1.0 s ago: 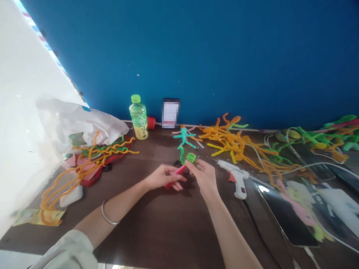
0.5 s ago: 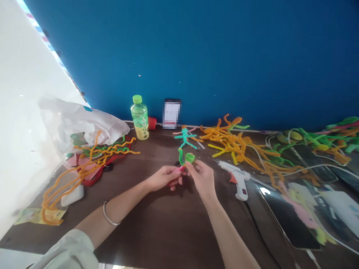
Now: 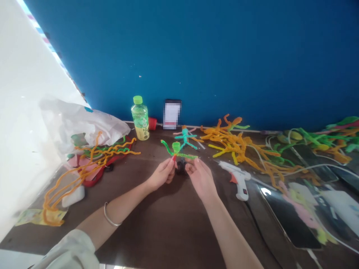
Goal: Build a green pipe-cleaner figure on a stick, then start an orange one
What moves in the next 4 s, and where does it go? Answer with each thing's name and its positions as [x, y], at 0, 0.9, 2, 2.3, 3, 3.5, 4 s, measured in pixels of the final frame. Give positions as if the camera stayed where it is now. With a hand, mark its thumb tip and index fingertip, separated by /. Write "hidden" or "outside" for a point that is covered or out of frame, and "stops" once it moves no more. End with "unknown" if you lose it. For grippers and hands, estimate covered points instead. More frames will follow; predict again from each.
green pipe-cleaner figure with red stem: [176, 154] [186, 165] [193, 181] [193, 178] [183, 161] [182, 163] [183, 168]
left hand: [173, 159]/[174, 167] [179, 168]/[177, 178] [185, 182]/[175, 190] [185, 181]/[179, 190] [179, 167]/[182, 172] [180, 170]/[180, 175] [182, 173]/[181, 179]
right hand: [196, 159]/[192, 157] [211, 155]/[200, 161] [183, 167]/[185, 164] [183, 165]/[183, 162] [186, 166]/[188, 164] [192, 165]/[191, 157] [188, 169]/[189, 161]

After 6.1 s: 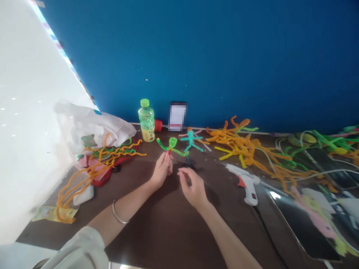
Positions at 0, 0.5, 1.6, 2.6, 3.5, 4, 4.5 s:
wavy green pipe cleaner: [118, 148] [118, 148] hidden [116, 148] [117, 133] [156, 180] [172, 192]
right hand: [181, 175]/[177, 171] [134, 166]/[130, 167] [125, 150]/[117, 149] [131, 144]/[123, 144] [131, 141]/[118, 135] [178, 177]/[171, 167] [146, 178]/[148, 181]

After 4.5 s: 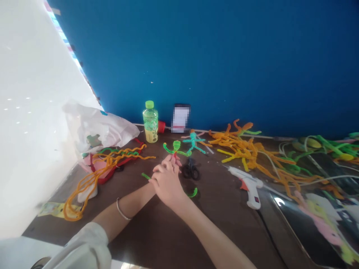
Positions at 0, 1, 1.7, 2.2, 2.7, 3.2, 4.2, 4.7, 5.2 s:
green pipe-cleaner figure with red stem: [176, 152] [180, 157] [183, 160] [182, 161] [181, 162] [182, 164] stops
wavy green pipe cleaner: [175, 193] hidden hidden [198, 193] stops
left hand: [174, 159]/[173, 161] [177, 157]/[177, 160] [181, 161]/[180, 162] [179, 163]/[178, 166] [177, 165]/[176, 166] [179, 167]/[177, 170] [181, 162]/[178, 167] [181, 162]/[179, 170] [182, 164]/[179, 169]
right hand: [149, 178]/[151, 181] [185, 167]/[184, 163] [187, 167]/[185, 166] [184, 168]/[183, 166] [183, 167]/[182, 166] [182, 167]/[179, 164] [184, 166]/[182, 163] [186, 166]/[185, 167] [185, 168]/[187, 168]

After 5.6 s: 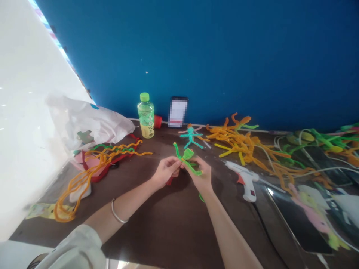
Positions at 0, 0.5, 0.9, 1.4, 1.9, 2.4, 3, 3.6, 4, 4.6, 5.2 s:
green pipe-cleaner figure with red stem: [185, 160] [186, 161] [183, 158] [183, 159] [183, 159] [184, 159] [179, 156] [178, 156] [179, 156] [181, 159] [182, 156]
left hand: [182, 162]/[181, 166] [183, 164]/[181, 167] [180, 160]/[179, 166] [181, 161]/[180, 167] [181, 162]/[179, 167] [181, 163]/[180, 167] [176, 157]/[175, 163] [174, 158]/[172, 160] [175, 158]/[174, 161] [176, 162]/[175, 164] [180, 159]/[181, 162]

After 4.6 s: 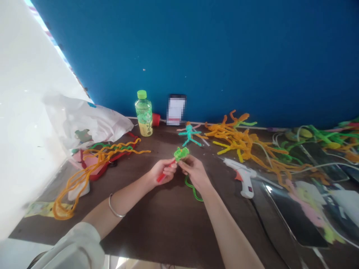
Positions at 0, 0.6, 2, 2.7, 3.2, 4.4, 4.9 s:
left hand: [174, 159]/[172, 161] [178, 156]/[179, 159] [175, 155]/[176, 156] [178, 159]/[177, 161] [175, 163]/[176, 160] [179, 160]/[177, 162] [179, 164]/[179, 165]

